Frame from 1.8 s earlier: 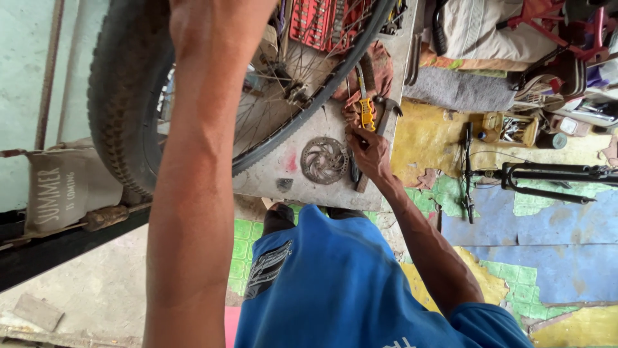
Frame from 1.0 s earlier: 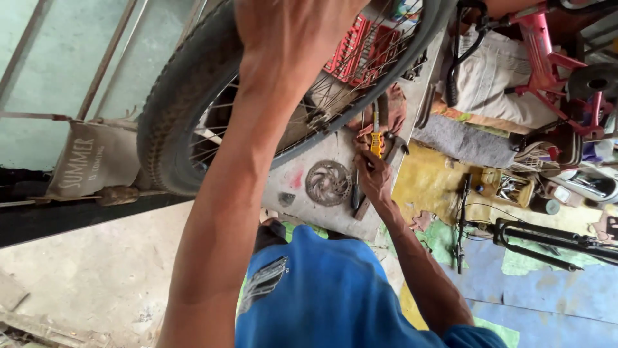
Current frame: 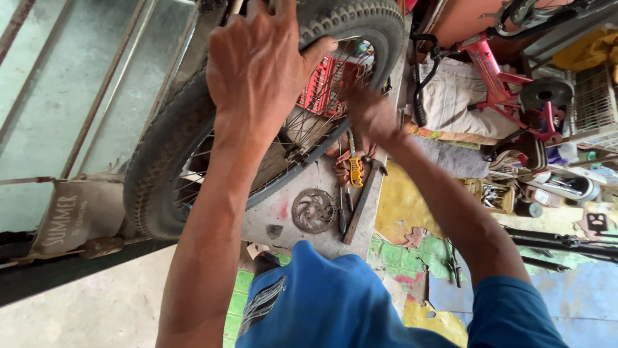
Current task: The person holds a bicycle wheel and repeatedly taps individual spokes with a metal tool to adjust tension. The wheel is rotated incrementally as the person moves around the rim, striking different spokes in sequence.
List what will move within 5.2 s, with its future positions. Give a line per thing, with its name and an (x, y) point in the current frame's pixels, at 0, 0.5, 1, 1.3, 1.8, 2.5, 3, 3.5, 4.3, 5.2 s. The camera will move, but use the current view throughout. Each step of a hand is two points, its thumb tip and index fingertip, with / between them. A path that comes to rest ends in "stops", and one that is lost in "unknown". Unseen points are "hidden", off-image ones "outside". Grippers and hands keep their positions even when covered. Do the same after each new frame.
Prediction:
small metal spoke tool: (345, 89) (347, 87) (343, 94) (343, 90) (318, 118) (337, 120) (323, 114) (329, 113) (346, 100) (363, 82)
left hand: (331, 43)/outside (337, 47)/(286, 5) (338, 47)/outside (334, 47)/outside (343, 47)/(291, 5) (331, 42)/outside (325, 42)/outside (328, 42)/(279, 6) (337, 45)/(286, 16) (332, 44)/(285, 15)
right hand: (350, 99)/(335, 89) (357, 99)/(342, 86) (355, 106)/(341, 94) (353, 105)/(341, 88) (328, 138)/(317, 122) (338, 132)/(333, 120) (340, 124)/(326, 110) (344, 116)/(331, 103) (356, 110)/(345, 92) (364, 93)/(352, 79)

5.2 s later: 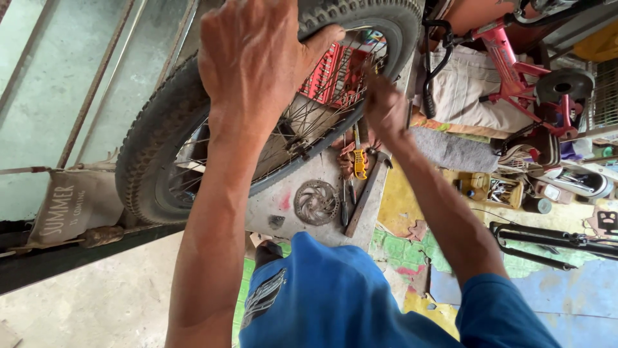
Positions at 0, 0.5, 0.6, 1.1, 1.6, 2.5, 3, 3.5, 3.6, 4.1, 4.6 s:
bicycle wheel with black tire: (272, 110) (273, 109) (271, 110) (268, 108) (268, 108) (262, 106) (261, 105) (262, 104) (262, 105) (264, 108) (259, 106)
small metal spoke tool: (370, 72) (362, 72) (331, 105) (329, 101) (328, 105) (344, 88) (314, 122) (313, 123) (313, 121) (314, 122) (318, 117)
left hand: (336, 31)/outside (335, 32)/(284, 1) (332, 29)/outside (328, 28)/outside (328, 27)/outside (320, 25)/outside (313, 24)/outside (316, 22)/outside (315, 29)/outside (323, 25)/outside (314, 25)/outside
right hand: (370, 83)/(359, 68) (367, 90)/(358, 70) (347, 110)/(337, 91) (348, 106)/(334, 91) (343, 113)/(331, 95) (352, 97)/(344, 77) (328, 133)/(315, 118) (325, 127)/(311, 115) (327, 123)/(314, 116) (326, 132)/(312, 116) (329, 127)/(317, 111)

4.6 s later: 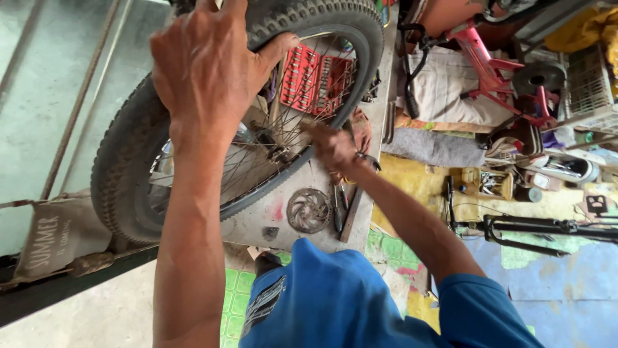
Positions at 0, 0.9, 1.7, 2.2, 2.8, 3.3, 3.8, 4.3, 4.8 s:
small metal spoke tool: (304, 126) (290, 136) (295, 131) (308, 113) (304, 118) (291, 124) (303, 111) (300, 129) (340, 62)
left hand: (289, 40)/outside (279, 40)/outside (286, 39)/outside (286, 34)/outside (275, 42)/outside stops
right hand: (316, 135)/(303, 120) (299, 144)/(288, 133) (302, 141)/(293, 130) (319, 113)/(313, 114) (312, 116)/(314, 117) (301, 125)/(298, 125) (311, 110)/(302, 110) (311, 132)/(300, 127) (350, 62)/(345, 65)

